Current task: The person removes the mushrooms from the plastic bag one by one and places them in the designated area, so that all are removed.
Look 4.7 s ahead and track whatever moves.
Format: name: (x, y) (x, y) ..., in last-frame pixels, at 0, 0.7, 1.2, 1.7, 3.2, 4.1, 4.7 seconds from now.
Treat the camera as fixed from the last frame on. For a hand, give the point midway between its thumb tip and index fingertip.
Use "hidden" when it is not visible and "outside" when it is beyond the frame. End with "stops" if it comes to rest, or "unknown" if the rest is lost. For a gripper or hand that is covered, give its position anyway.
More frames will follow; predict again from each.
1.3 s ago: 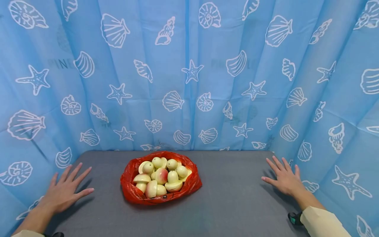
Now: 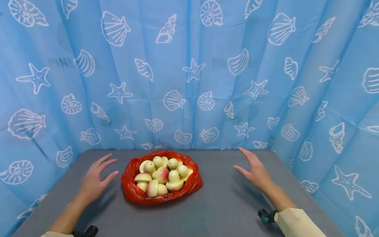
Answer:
cream toy mushroom with pink-tipped cap: (184, 172) (184, 172) (184, 172) (184, 172) (185, 170) (182, 166) (178, 161)
left hand: (121, 167) (129, 162) (137, 166) (139, 171) (139, 177) stops
right hand: (241, 158) (224, 155) (207, 157) (191, 162) (186, 167) (185, 163) (180, 157)

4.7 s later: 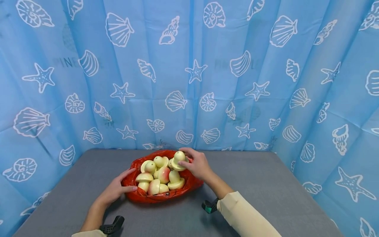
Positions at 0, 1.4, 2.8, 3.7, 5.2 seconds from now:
cream toy mushroom with pink-tipped cap: (179, 161) (201, 143) (206, 152) (207, 155) (208, 155)
right hand: (182, 157) (207, 138) (214, 153) (215, 159) (219, 149)

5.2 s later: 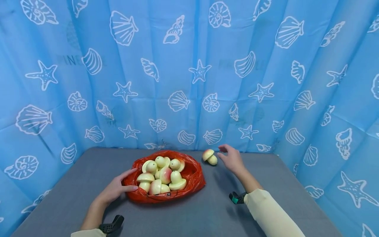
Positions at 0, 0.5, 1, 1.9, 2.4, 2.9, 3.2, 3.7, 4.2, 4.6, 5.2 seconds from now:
cream toy mushroom with pink-tipped cap: (177, 181) (177, 181) (177, 181) (177, 181) (177, 181) (177, 183) (179, 182) (180, 178) (181, 173) (184, 168) (200, 158)
right hand: (221, 151) (214, 155) (203, 160) (184, 168) (176, 174) (176, 177) (178, 178) (182, 174) (186, 171) (191, 168) (208, 157)

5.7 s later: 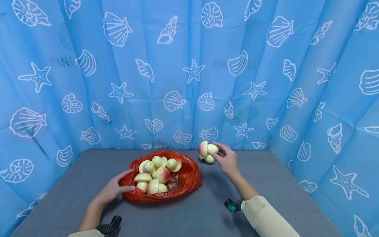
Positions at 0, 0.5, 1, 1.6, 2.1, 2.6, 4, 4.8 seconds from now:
cream toy mushroom with pink-tipped cap: (207, 149) (218, 148) (223, 152) (224, 156) (222, 156) (222, 156) hidden (222, 156)
right hand: (216, 148) (226, 148) (231, 153) (231, 158) (229, 159) (230, 158) (217, 155) (199, 154)

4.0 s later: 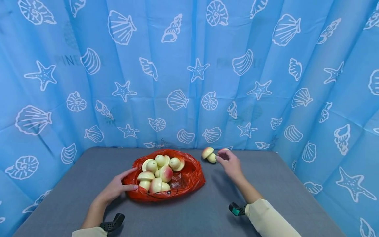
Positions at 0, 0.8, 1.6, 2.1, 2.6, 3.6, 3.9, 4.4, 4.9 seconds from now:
right hand: (221, 155) (203, 154) (183, 158) (178, 161) (176, 162) (176, 161) (176, 160) (177, 156) (177, 153)

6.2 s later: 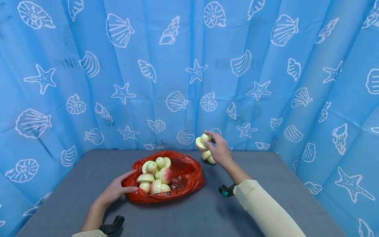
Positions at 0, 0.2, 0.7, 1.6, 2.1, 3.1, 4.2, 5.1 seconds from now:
cream toy mushroom with pink-tipped cap: (203, 142) (208, 140) (224, 138) (239, 144) (243, 152) (242, 156) stops
right hand: (208, 137) (214, 136) (230, 134) (247, 141) (251, 150) (250, 161) (253, 157) (238, 150)

